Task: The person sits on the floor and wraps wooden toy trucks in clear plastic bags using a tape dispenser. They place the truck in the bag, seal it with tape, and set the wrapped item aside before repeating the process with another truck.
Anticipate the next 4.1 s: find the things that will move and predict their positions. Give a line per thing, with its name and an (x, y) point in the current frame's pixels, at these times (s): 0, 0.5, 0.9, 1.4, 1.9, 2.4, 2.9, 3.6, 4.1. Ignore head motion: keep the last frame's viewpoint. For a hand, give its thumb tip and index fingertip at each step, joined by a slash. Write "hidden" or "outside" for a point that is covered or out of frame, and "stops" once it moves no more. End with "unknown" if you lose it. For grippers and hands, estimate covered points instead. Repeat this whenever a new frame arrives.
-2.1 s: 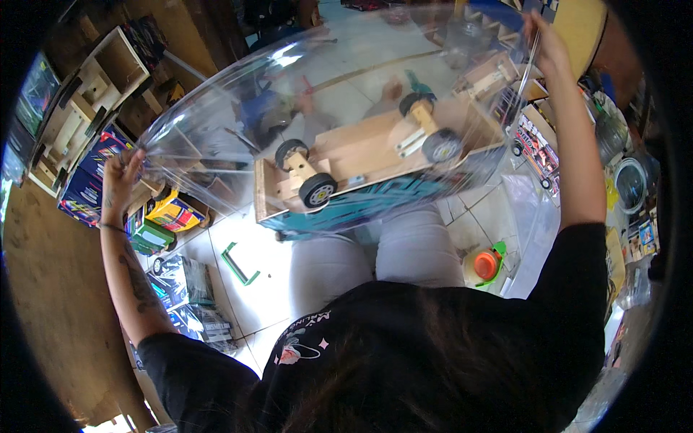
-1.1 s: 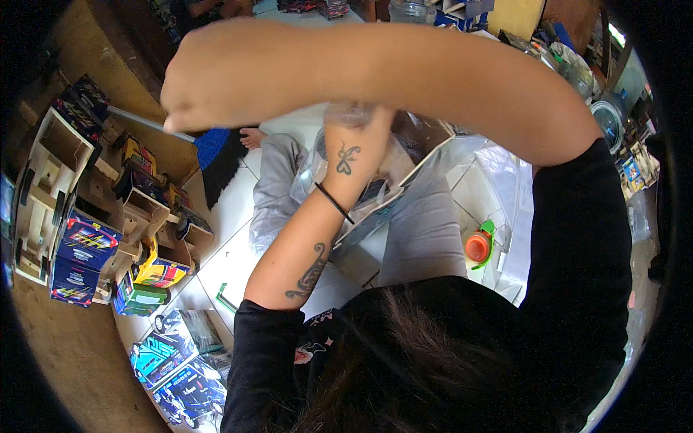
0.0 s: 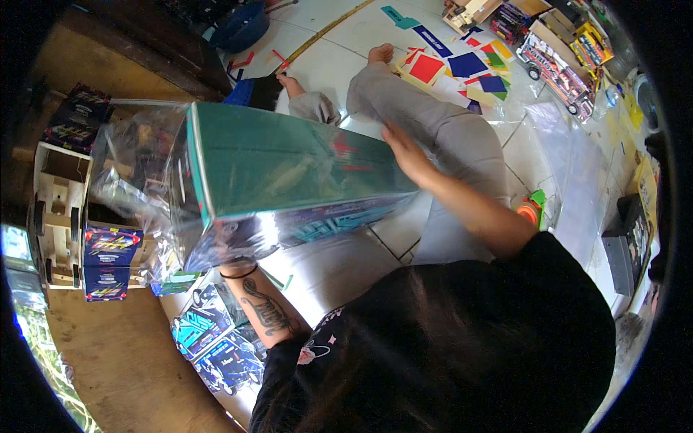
teal wooden toy truck: (292, 179) (286, 173) (332, 154) (297, 160) (297, 167) (285, 170) (303, 156) (345, 180) (337, 186)
clear plastic bag: (254, 179) (246, 171) (297, 169) (279, 172) (276, 187) (266, 190) (242, 196) (228, 224) (222, 217)
left hand: (184, 224)/(210, 191) (182, 223)/(208, 179) (208, 230)/(212, 176) (208, 238)/(206, 177) (208, 249)/(199, 186) (206, 243)/(195, 185) (414, 303)/(348, 267) (368, 149)/(268, 97) (327, 143)/(259, 104)
right hand: (378, 127)/(382, 119) (315, 122)/(293, 95) outside outside outside outside (225, 41)/(228, 33) (307, 63)/(276, 59) (334, 67)/(292, 70)

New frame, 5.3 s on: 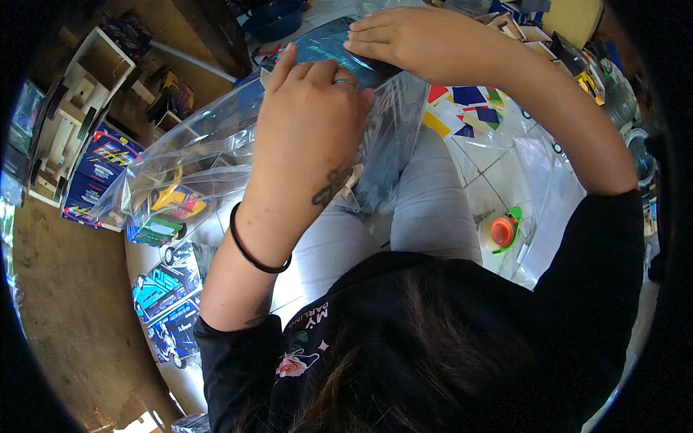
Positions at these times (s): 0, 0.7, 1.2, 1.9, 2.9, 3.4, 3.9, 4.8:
teal wooden toy truck: (374, 114) (373, 103) (323, 68) (300, 80) (336, 113) (346, 97) (325, 100) (361, 148)
clear plastic bag: (260, 146) (343, 122) (250, 139) (233, 152) (277, 126) (311, 105) (286, 102) (340, 136)
green and orange tape dispenser: (504, 231) (506, 230) outside (223, 31) (433, 228) (505, 227) stops
left hand: (357, 92)/(347, 70) (340, 100)/(338, 79) (356, 112)/(352, 89) (364, 117)/(349, 77) (361, 110)/(392, 66) (315, 224)/(348, 165) (160, 130)/(154, 117) (185, 183)/(182, 201)
right hand: (382, 66)/(350, 49) (504, 229)/(513, 235) outside (260, 2)/outside (448, 220)/(433, 201) (510, 220)/(524, 217) (342, 165)/(376, 90) (461, 74)/(451, 67)

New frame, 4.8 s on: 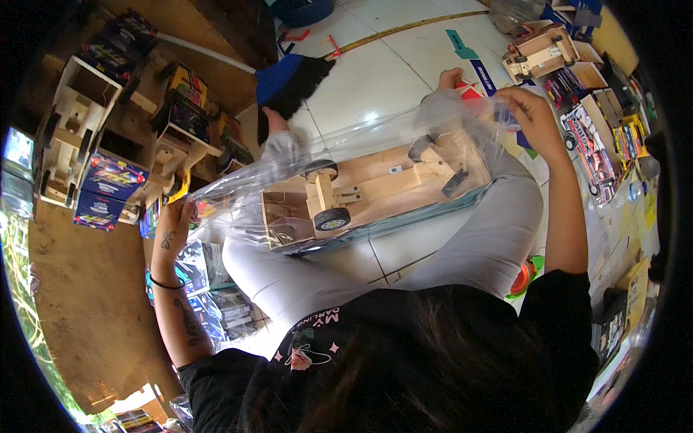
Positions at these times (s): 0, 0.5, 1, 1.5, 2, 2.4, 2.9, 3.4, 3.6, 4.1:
teal wooden toy truck: (374, 189) (345, 197) (356, 194) (350, 194) (353, 200) (377, 189) (351, 200) (344, 199) (355, 200) (355, 195)
clear plastic bag: (352, 173) (326, 179) (341, 182) (338, 176) (343, 187) (366, 180) (343, 189) (335, 188) (345, 189) (348, 182)
left hand: (189, 200)/(188, 215) (197, 207)/(189, 206) (326, 166)/(319, 127) (323, 150)/(325, 152) (335, 163)/(331, 156) (336, 174)/(331, 176) (322, 180)/(325, 181) (244, 185)/(232, 165) (337, 165)/(336, 155) (342, 162)/(343, 157)
right hand: (507, 104)/(497, 93) (514, 92)/(522, 63) (368, 127)/(362, 115) (391, 128)/(389, 119) (355, 166)/(360, 160) (520, 129)/(518, 123) (361, 173)/(360, 160) (354, 163)/(362, 159) (357, 164)/(364, 158) (354, 171)/(353, 163)

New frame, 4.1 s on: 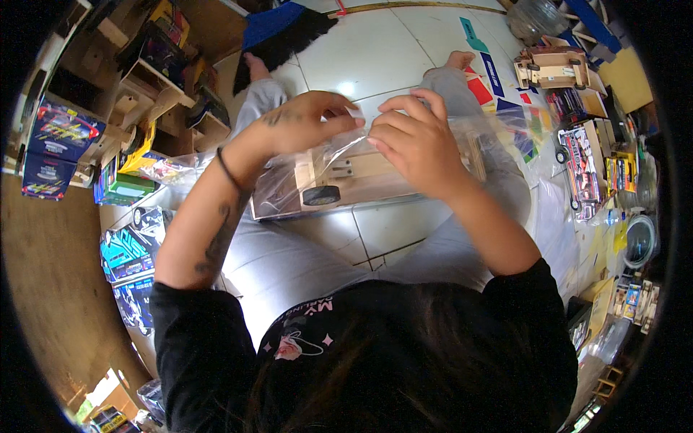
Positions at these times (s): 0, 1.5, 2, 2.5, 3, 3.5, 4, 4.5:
teal wooden toy truck: (366, 173) (361, 184) (369, 180) (385, 176) (389, 172) (361, 179) (370, 180) (371, 178)
clear plastic bag: (363, 157) (354, 168) (364, 164) (376, 164) (377, 159) (357, 163) (366, 166) (367, 165)
left hand: (361, 133)/(358, 126) (286, 140)/(283, 115) (364, 133)/(363, 136) (364, 154)/(361, 147) (363, 151)/(362, 147) (192, 180)/(190, 176) (364, 149)/(364, 145) (364, 151)/(359, 143)
right hand: (373, 145)/(374, 135) (383, 150)/(389, 146) (386, 136)/(384, 116) (387, 152)/(388, 143) (546, 131)/(550, 116) (380, 152)/(383, 146) (383, 153)/(383, 147) (378, 158)/(373, 146)

